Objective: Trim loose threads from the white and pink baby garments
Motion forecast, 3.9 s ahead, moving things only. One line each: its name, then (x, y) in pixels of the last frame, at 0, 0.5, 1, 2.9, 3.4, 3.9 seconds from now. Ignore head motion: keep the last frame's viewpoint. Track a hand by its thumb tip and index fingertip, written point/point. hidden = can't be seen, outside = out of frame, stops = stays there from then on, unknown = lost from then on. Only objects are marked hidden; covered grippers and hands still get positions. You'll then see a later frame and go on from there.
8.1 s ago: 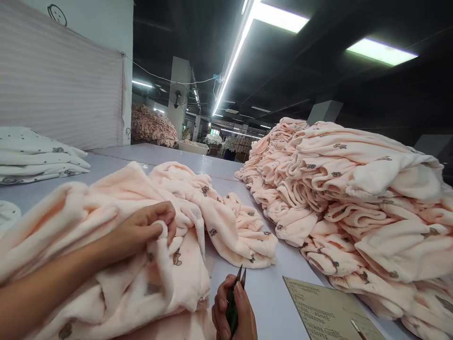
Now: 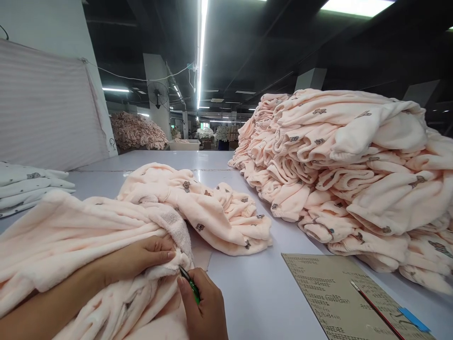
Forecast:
green thread snips: (191, 284) (185, 290) (218, 281) hidden hidden (218, 297)
pink fleece baby garment with bear print: (106, 260) (107, 261) (108, 263) (111, 289) (98, 306) (96, 330)
left hand: (180, 254)/(171, 274) (182, 258)/(170, 278) (174, 261)/(174, 262) (152, 243)/(160, 232) (115, 269)/(138, 251) outside
right hand: (182, 276)/(177, 266) (176, 283)/(178, 294) (209, 274)/(211, 295) unknown

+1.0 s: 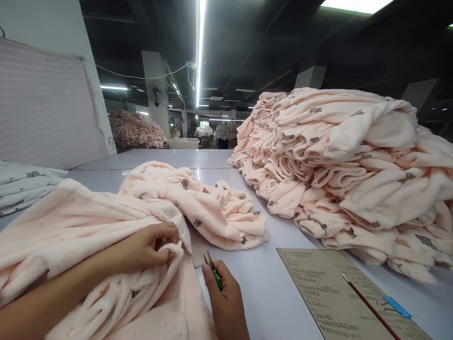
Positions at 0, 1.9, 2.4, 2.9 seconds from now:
green thread snips: (214, 272) hidden hidden (214, 287)
pink fleece baby garment with bear print: (110, 255) (112, 281) (101, 295) (99, 316)
left hand: (172, 253)/(172, 255) (151, 237)/(159, 227) (116, 261)/(138, 245) outside

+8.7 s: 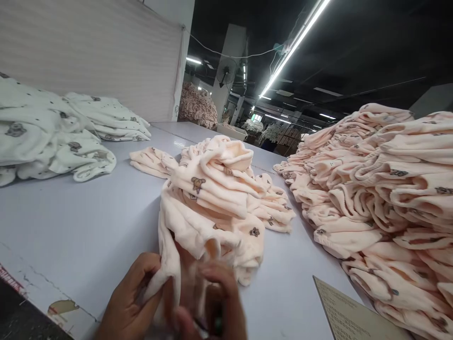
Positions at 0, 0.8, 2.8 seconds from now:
green thread snips: (216, 321) (183, 271) hidden
left hand: (168, 277)/(164, 279) (152, 260)/(162, 260) (149, 274)/(154, 276)
right hand: (189, 294)/(206, 270) (179, 272)/(181, 252) unknown

